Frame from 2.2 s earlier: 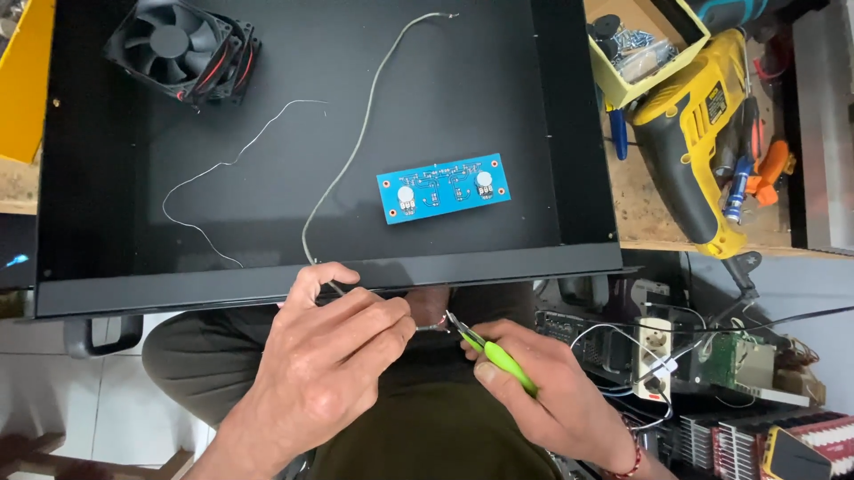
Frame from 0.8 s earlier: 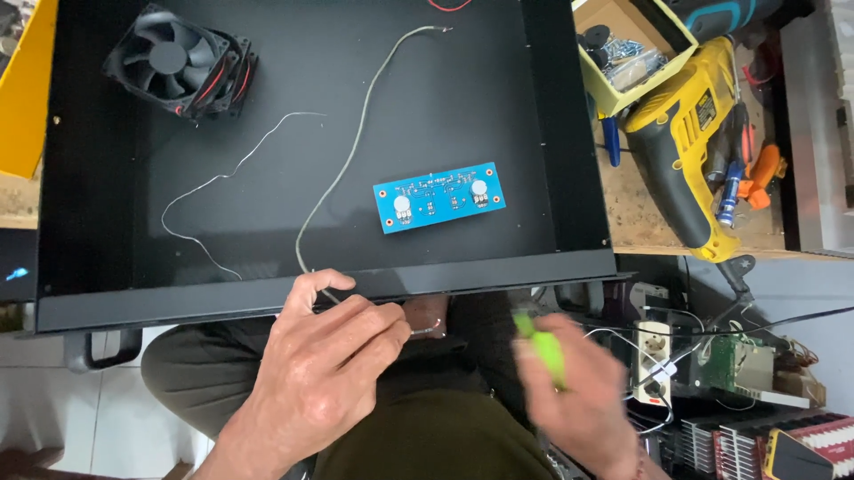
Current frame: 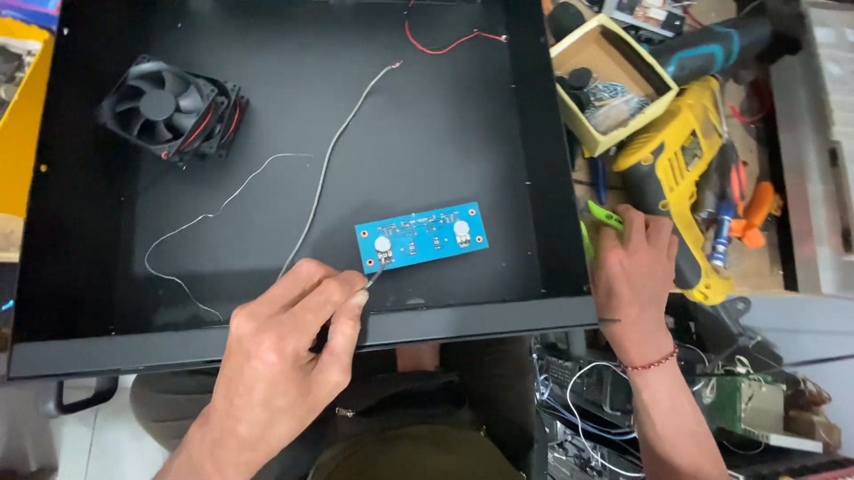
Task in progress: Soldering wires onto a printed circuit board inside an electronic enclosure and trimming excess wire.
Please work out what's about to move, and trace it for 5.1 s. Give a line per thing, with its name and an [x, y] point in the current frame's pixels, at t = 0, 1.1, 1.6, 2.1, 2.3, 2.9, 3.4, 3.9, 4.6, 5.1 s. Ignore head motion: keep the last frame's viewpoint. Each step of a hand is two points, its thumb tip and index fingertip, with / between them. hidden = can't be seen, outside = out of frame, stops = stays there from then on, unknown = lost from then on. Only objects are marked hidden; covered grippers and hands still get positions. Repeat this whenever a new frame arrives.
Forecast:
thin silver solder wire: [204, 216] [204, 216] [278, 148] [254, 228] [266, 217] [282, 213] stops
orange-handled soldering iron: hidden hidden hidden [637, 323] [556, 285] [547, 289] [539, 285] [532, 281] stops
left hand: [352, 292]/[365, 292] [263, 180]/[255, 152] [260, 154]/[268, 159] [352, 222]/[373, 214] [349, 216]/[386, 200] [381, 203]/[397, 181] [382, 208]/[399, 191] [377, 212]/[397, 200] stops

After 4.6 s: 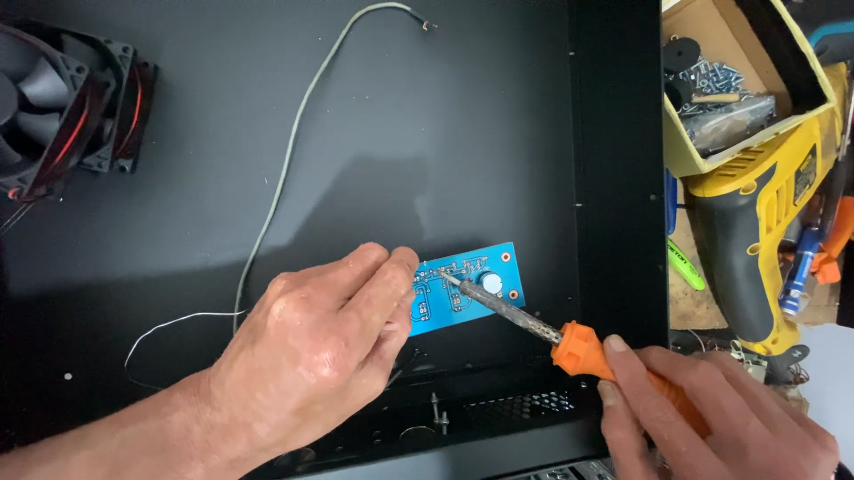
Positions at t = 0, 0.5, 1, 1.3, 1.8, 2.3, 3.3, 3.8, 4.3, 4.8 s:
thin silver solder wire: [227, 313] [229, 312] [230, 311] [231, 308] [232, 307] [236, 305] [233, 303] [166, 358] [140, 239] [140, 239]
orange-handled soldering iron: [571, 345] [570, 346] [569, 346] [569, 347] [573, 346] [571, 345] [577, 346] [652, 332] [647, 302] [648, 286]
blue printed circuit board: [443, 289] [443, 289] [443, 289] [443, 289] [443, 289] [443, 289] [443, 289] [443, 289] [443, 289] [403, 281]
left hand: [380, 289]/[410, 270] [378, 289]/[411, 277] [381, 288]/[408, 277] [386, 290]/[413, 269] [383, 287]/[409, 282] [385, 288]/[412, 283] [388, 275]/[409, 281] [223, 162]/[214, 148] [384, 363]/[417, 239] [327, 309]/[370, 225]
right hand: [609, 404]/[610, 350] [608, 398]/[611, 349] [608, 397]/[609, 351] [608, 401]/[612, 349] [610, 408]/[619, 357] [609, 396]/[612, 351] [611, 401]/[618, 354] [685, 410]/[679, 380] [669, 351]/[703, 321] [659, 330]/[694, 304]

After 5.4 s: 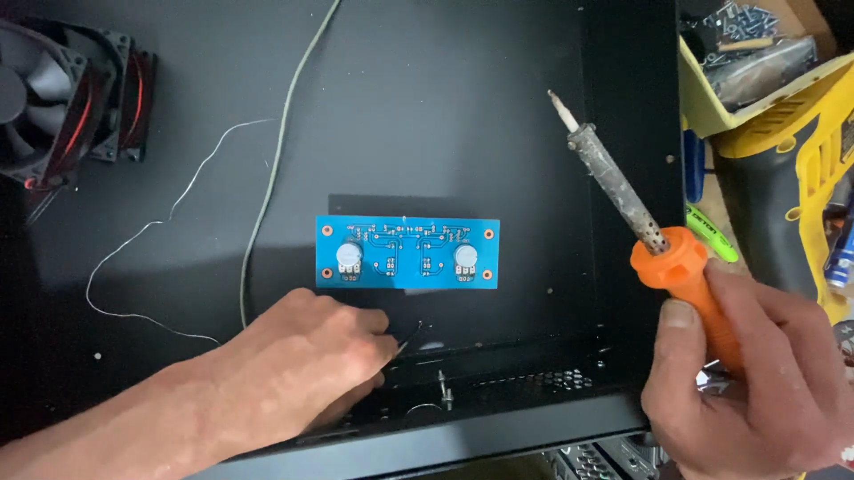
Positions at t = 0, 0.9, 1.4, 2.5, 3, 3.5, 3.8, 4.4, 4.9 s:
grey insulated cable: [268, 195] [268, 184] [270, 194] [259, 186] [254, 194] [249, 190] [248, 184] [238, 190] [249, 203]
orange-handled soldering iron: [666, 256] [657, 261] [604, 249] [670, 105] [497, 172] [402, 191] [402, 171] [519, 131] [758, 219]
left hand: [372, 371]/[368, 371] [400, 335]/[412, 289] [412, 338]/[418, 291] [357, 327]/[388, 295] [334, 347]/[369, 336] [332, 337]/[369, 338] [343, 338]/[363, 338] [359, 330]/[341, 344] [373, 360]/[345, 369]
right hand: [675, 304]/[716, 276] [686, 326]/[709, 275] [638, 315]/[644, 268] [615, 179]/[642, 109] [469, 239]/[476, 238] [405, 273]/[407, 252] [401, 260]/[401, 248] [495, 193]/[511, 173] [670, 249]/[705, 211]

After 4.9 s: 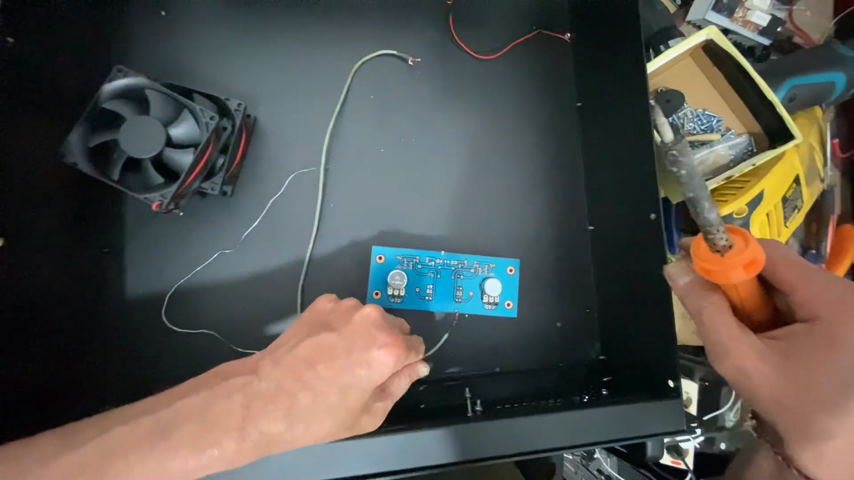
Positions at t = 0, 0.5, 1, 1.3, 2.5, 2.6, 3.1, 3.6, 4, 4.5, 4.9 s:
orange-handled soldering iron: [725, 253] [637, 263] [593, 299] [587, 311] [588, 311] [586, 312] [582, 316] [586, 312] [584, 312] [606, 301] [639, 306]
left hand: [414, 368]/[388, 376] [396, 379]/[374, 380] [397, 322]/[411, 232] [388, 302]/[407, 242] [364, 302]/[401, 256] [365, 306]/[402, 256] [366, 309]/[402, 256] [367, 307]/[403, 256] [367, 308]/[403, 255] [400, 315]/[407, 264] [413, 364]/[404, 370]
right hand: [662, 274]/[686, 248] [628, 307]/[647, 262] [620, 335]/[616, 274] [608, 354]/[608, 291] [601, 341]/[614, 290] [601, 341]/[614, 292] [597, 349]/[607, 298] [599, 341]/[611, 293] [598, 343]/[610, 293] [616, 338]/[626, 293] [648, 344]/[671, 300]

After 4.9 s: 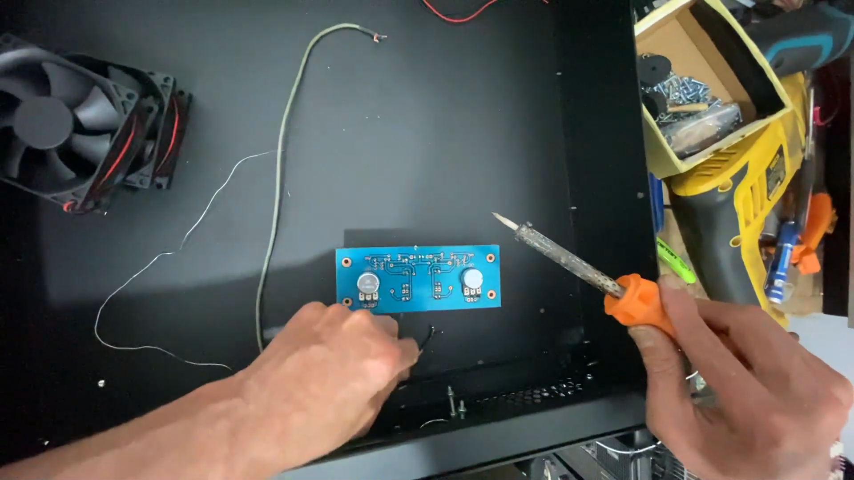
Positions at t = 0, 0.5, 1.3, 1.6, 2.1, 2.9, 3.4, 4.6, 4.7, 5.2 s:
orange-handled soldering iron: [630, 297] [629, 294] [623, 292] [615, 290] [562, 321] [568, 325] [566, 328] [561, 330] stops
left hand: [391, 368]/[381, 375] [384, 382]/[390, 382] [399, 345]/[424, 305] [378, 386]/[426, 363] [360, 327]/[388, 231] [326, 290]/[378, 248] [327, 295]/[380, 246] stops
right hand: [640, 337]/[664, 291] [633, 332]/[663, 286] [626, 327]/[660, 283] [621, 330]/[648, 281] [581, 362]/[596, 307] [583, 357]/[603, 315] [579, 362]/[602, 321] [577, 367]/[591, 326] stops

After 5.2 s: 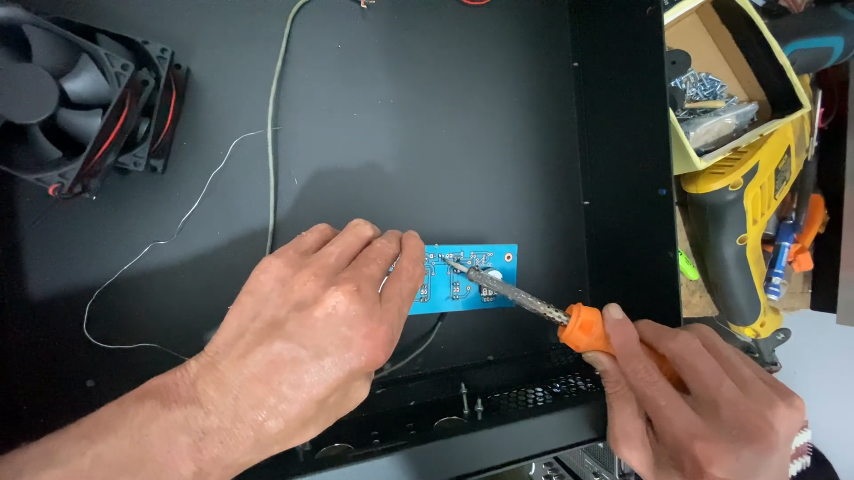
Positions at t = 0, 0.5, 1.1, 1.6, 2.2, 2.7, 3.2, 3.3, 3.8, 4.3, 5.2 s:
orange-handled soldering iron: [578, 327] [577, 325] [577, 325] [582, 322] [578, 323] [585, 310] [579, 323] [578, 323] [626, 282] [696, 229] [579, 322]
right hand: [594, 363]/[608, 319] [593, 360]/[609, 320] [590, 362]/[607, 319] [597, 356]/[613, 316] [592, 360]/[609, 318] [597, 345]/[619, 307] [596, 357]/[611, 318] [595, 355]/[608, 318] [634, 317]/[660, 285] [690, 275]/[724, 251] [592, 366]/[606, 324]

